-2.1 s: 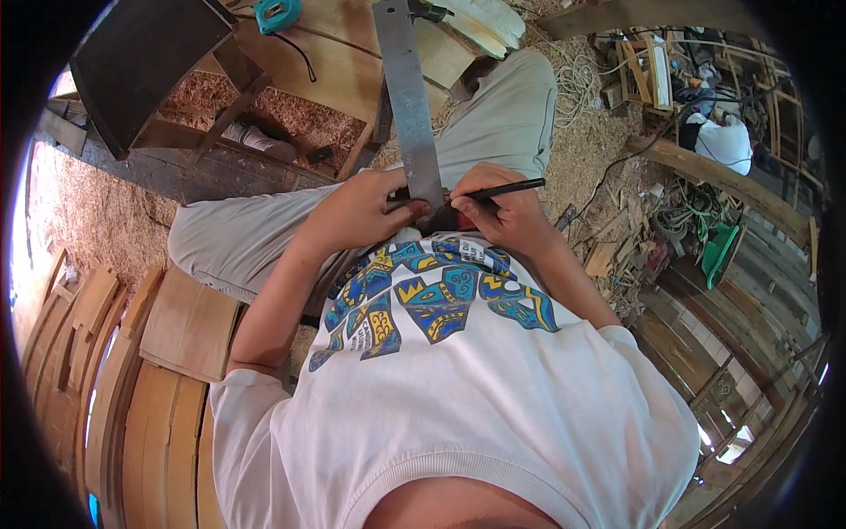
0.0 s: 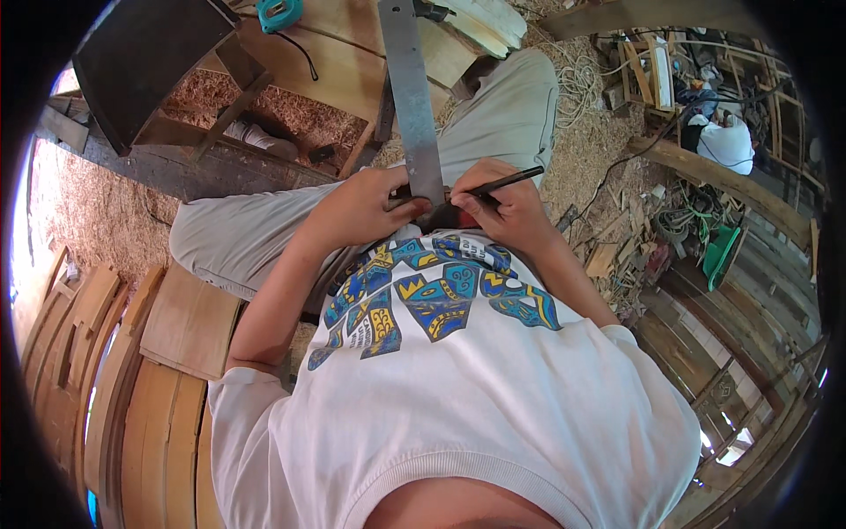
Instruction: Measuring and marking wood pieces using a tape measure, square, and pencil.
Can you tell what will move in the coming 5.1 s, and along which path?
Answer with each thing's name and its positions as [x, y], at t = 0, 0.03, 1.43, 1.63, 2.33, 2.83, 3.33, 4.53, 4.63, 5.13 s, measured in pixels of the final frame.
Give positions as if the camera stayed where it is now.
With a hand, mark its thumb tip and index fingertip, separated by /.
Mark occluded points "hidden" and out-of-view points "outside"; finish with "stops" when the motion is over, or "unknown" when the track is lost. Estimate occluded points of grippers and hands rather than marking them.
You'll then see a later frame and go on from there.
steel try square with black and red handle: [418, 128] [417, 128] [417, 112] [463, 102] [482, 92] [407, 110] [377, 123] [375, 132] [379, 130] [389, 126]
black pen: [500, 183] [499, 183] [479, 196] [531, 172] [511, 171] [483, 192] [475, 194] [480, 199] [497, 192] [511, 175]
small wood piece: [402, 192] [402, 192] [395, 177] [393, 154] [385, 133] [385, 179] [386, 178] [382, 194] stops
left hand: [427, 205]/[425, 189] [426, 205]/[424, 189] [420, 189]/[411, 173] [417, 168]/[395, 147] [383, 133]/[379, 128] [389, 167]/[406, 167] [393, 171]/[381, 182] [395, 192]/[390, 177] [395, 193]/[391, 177] [400, 196]/[394, 183]
right hand: [453, 197]/[460, 192] [452, 197]/[459, 192] [461, 173]/[459, 162] [484, 152]/[484, 145] [461, 179]/[487, 136] [461, 214]/[455, 173] [457, 218]/[439, 182] [460, 224]/[443, 186] [464, 219]/[449, 175] [456, 177]/[442, 160]

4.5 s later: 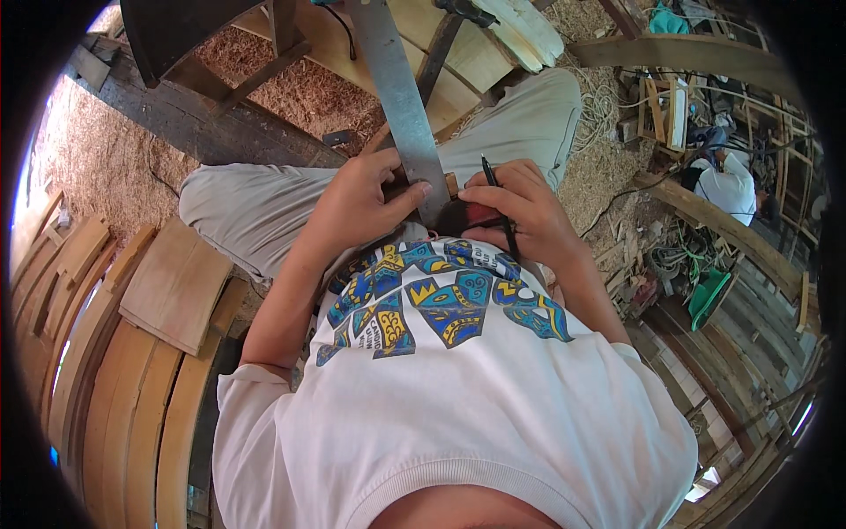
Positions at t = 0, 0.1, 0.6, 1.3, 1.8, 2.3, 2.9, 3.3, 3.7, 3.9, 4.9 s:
steel try square with black and red handle: [408, 124] [411, 123] [422, 121] [424, 123] [425, 123] [426, 122] [426, 121] [426, 120] [423, 125] [423, 125] [415, 126]
black pen: [501, 209] [520, 205] [536, 191] [522, 186] [524, 188] [524, 188] [522, 193] [519, 197] [516, 202] [510, 204] [492, 207]
left hand: [416, 188]/[413, 172] [416, 189]/[414, 172] [421, 193]/[417, 179] [429, 193]/[420, 179] stops
right hand: [477, 230]/[468, 190] [483, 226]/[477, 181] [482, 183]/[472, 165] [472, 184]/[479, 178] [474, 184]/[478, 179] [474, 185]/[479, 180] [468, 191]/[476, 185] unknown

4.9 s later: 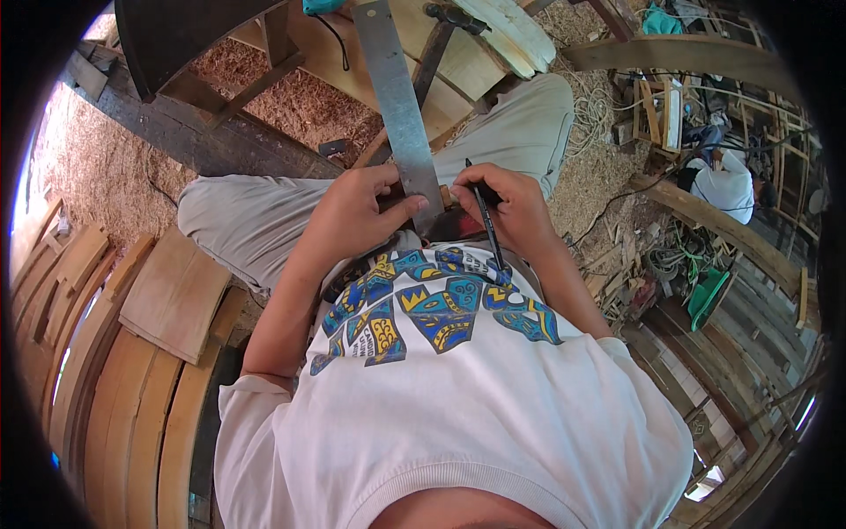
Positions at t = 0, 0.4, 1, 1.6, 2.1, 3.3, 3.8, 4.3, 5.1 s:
black pen: [485, 216] [483, 214] [481, 212] [508, 195] [510, 200] [498, 197] [496, 194] [498, 208] [498, 210]
right hand: [458, 191]/[461, 182] [456, 190]/[459, 182] [453, 187]/[458, 179] [469, 174]/[468, 159] [460, 193]/[461, 181] [448, 197]/[452, 187] [446, 195]/[451, 185] [447, 202]/[451, 191] [451, 216]/[455, 208]

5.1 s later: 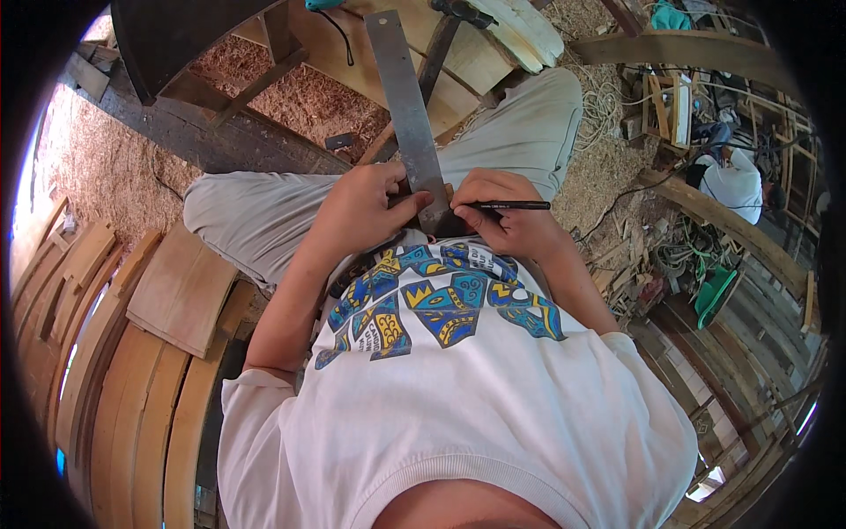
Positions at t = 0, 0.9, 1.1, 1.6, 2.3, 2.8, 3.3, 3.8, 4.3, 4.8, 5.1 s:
steel try square with black and red handle: [414, 136] [415, 134] [415, 133] [415, 130] [396, 9] outside outside stops
black pen: [505, 205] [509, 179] [506, 179] [499, 194] [450, 93] [393, 11] outside outside stops
small wood piece: [402, 193] [401, 190] [400, 189] [399, 188] [335, 118] [349, 97] [359, 101] [362, 79] [356, 78] [340, 43] [344, 54]
left hand: [426, 197]/[415, 187] [426, 196]/[418, 186] [428, 194]/[419, 183] [426, 192]/[413, 182] [346, 83]/[359, 88] [356, 91]/[359, 74] [367, 91]/[358, 77] [361, 76]/[373, 68] [359, 81]/[354, 63] [351, 49]/[338, 36] [356, 58]/[338, 43]
right hand: [458, 211]/[462, 203] [455, 192]/[460, 189] [456, 181]/[459, 177] [459, 180]/[460, 172] [419, 80]/[449, 72] [381, 6]/outside outside [445, 50]/[442, 33] [434, 69]/[432, 57] [433, 31]/[428, 24] outside

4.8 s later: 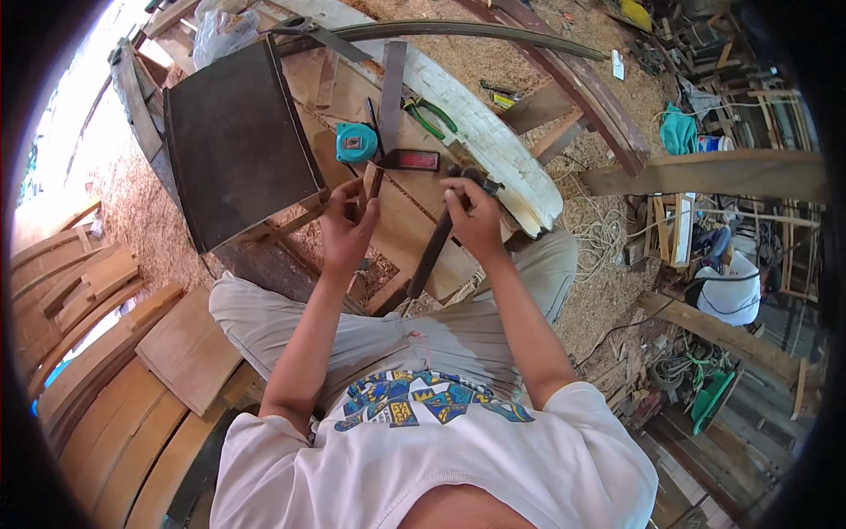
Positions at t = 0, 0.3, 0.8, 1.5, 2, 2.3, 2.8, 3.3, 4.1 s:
small wood piece: [369, 189] [371, 198] [382, 197] [366, 204] [368, 245] [359, 239] [359, 232] [359, 233] [418, 209]
hand saw with dark handle: [332, 41] [332, 41] [320, 33] [467, 72] [445, 208] [407, 148] [397, 142] [412, 140] [452, 211]
claw hammer with dark handle: [447, 220] [447, 220] [447, 220] [447, 220] [447, 220] [447, 220] [474, 211] [486, 141] [477, 149]
left hand: [377, 198]/[368, 181] [380, 205]/[367, 186] [386, 203]/[374, 187] [377, 193]/[384, 178] [360, 207]/[380, 207] [347, 199]/[363, 202] [344, 190]/[359, 193] [346, 193]/[365, 194] [404, 212]/[407, 199]
right hand: [446, 188]/[443, 180] [402, 111]/[395, 116] [377, 58]/[370, 67] [597, 107]/[599, 107] [563, 149]/[562, 154] [494, 167]/[482, 178] [459, 204]/[482, 196] [482, 149]/[493, 127] [448, 203]/[440, 215]

